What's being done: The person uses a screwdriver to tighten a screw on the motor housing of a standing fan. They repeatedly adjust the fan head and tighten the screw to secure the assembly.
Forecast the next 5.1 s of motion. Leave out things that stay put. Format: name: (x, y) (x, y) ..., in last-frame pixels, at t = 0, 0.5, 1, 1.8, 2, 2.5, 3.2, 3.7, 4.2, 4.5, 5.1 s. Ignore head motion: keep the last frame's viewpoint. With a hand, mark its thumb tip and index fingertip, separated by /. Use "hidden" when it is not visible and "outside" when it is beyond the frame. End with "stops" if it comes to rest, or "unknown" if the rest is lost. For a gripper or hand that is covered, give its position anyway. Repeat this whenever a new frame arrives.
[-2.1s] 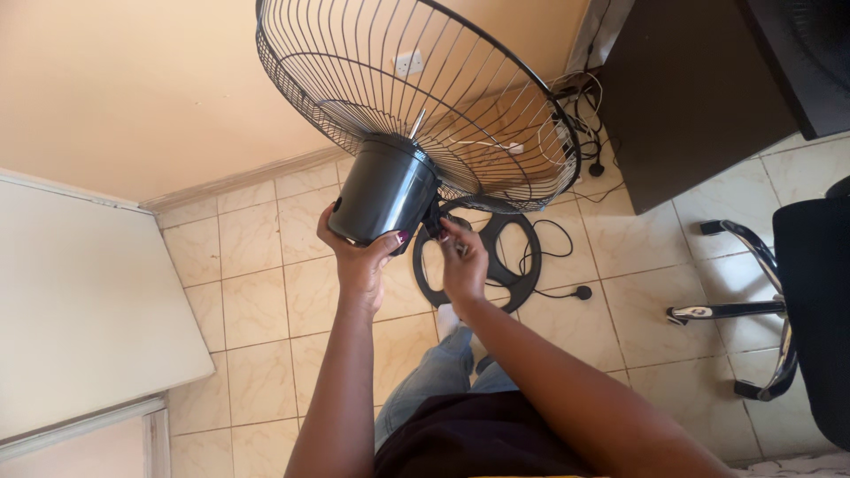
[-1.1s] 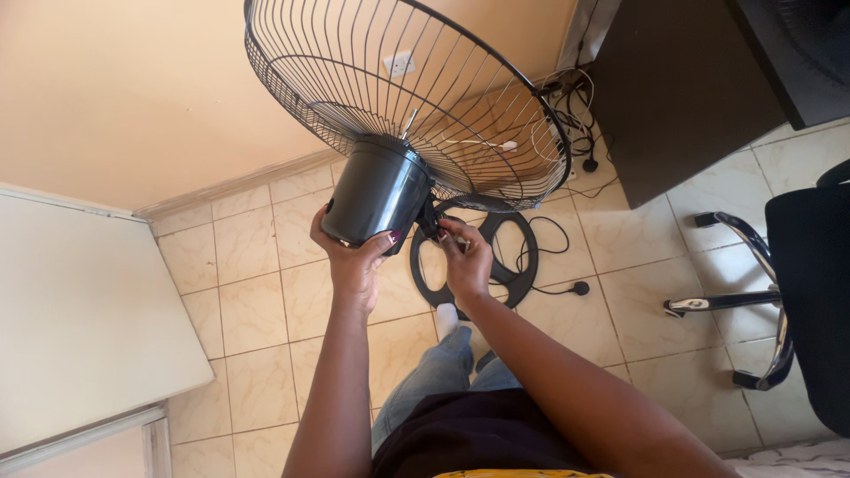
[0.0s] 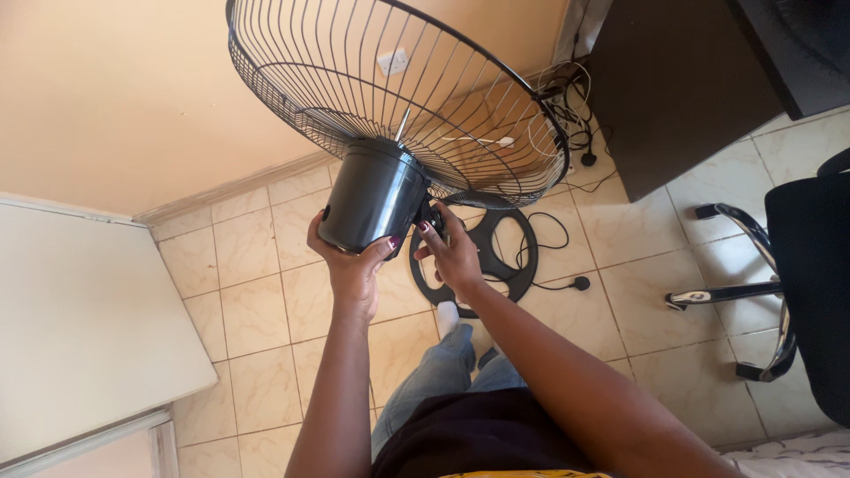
metal screw with black knob: (434, 226) (431, 222) (432, 225) (439, 227) (440, 228) (438, 230) (435, 228) (440, 228) (431, 239) (430, 238) (451, 247)
right hand: (421, 226)/(439, 204) (423, 223)/(430, 204) (426, 228)/(430, 207) (422, 241)/(442, 211) (420, 240)/(440, 213) (421, 240)/(436, 215) (416, 242)/(431, 212) (431, 240)/(449, 223) (425, 253)/(426, 225) (429, 244)/(426, 226) (452, 252)/(446, 234)

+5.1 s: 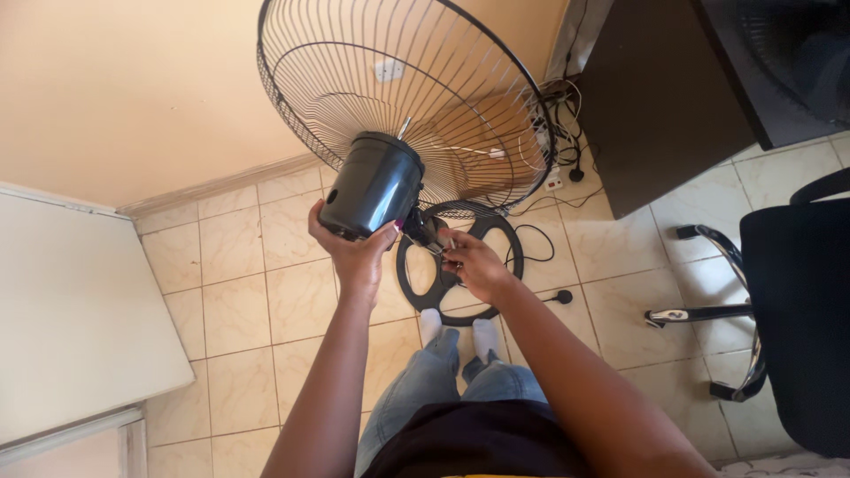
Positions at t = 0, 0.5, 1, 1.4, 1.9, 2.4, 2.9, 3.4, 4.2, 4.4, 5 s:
metal screw with black knob: (449, 246) (465, 228) (457, 230) (443, 214) (438, 216) (441, 214) (443, 215) (452, 223) (455, 213) stops
left hand: (394, 228)/(325, 200) (403, 219)/(332, 194) (419, 209)/(340, 198) (423, 208)/(343, 202) (422, 209)/(343, 202) (421, 211)/(343, 204) (422, 214)/(343, 206) stops
right hand: (449, 251)/(444, 234) (468, 235)/(464, 228) (458, 234)/(468, 235) (430, 244)/(440, 202) (425, 240)/(429, 213) (430, 237)/(432, 214) (429, 241)/(432, 218) (456, 212)/(451, 210) (468, 206)/(454, 203) (467, 210)/(457, 203) (467, 208)/(462, 202)

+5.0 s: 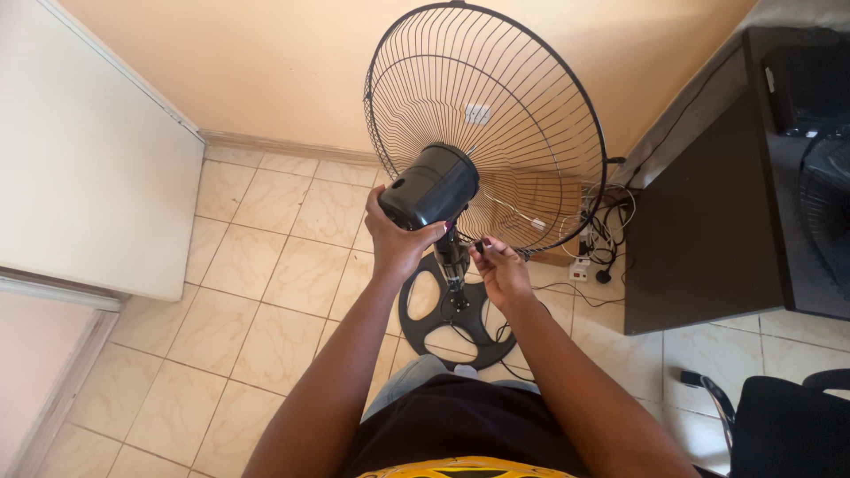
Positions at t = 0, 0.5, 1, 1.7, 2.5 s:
metal screw with black knob: (475, 246) (475, 246) (473, 247) (463, 242) (455, 239)
right hand: (486, 247)/(484, 240) (487, 241)/(479, 238) (487, 246)/(477, 242) (441, 263)/(459, 231) (436, 255)/(445, 238)

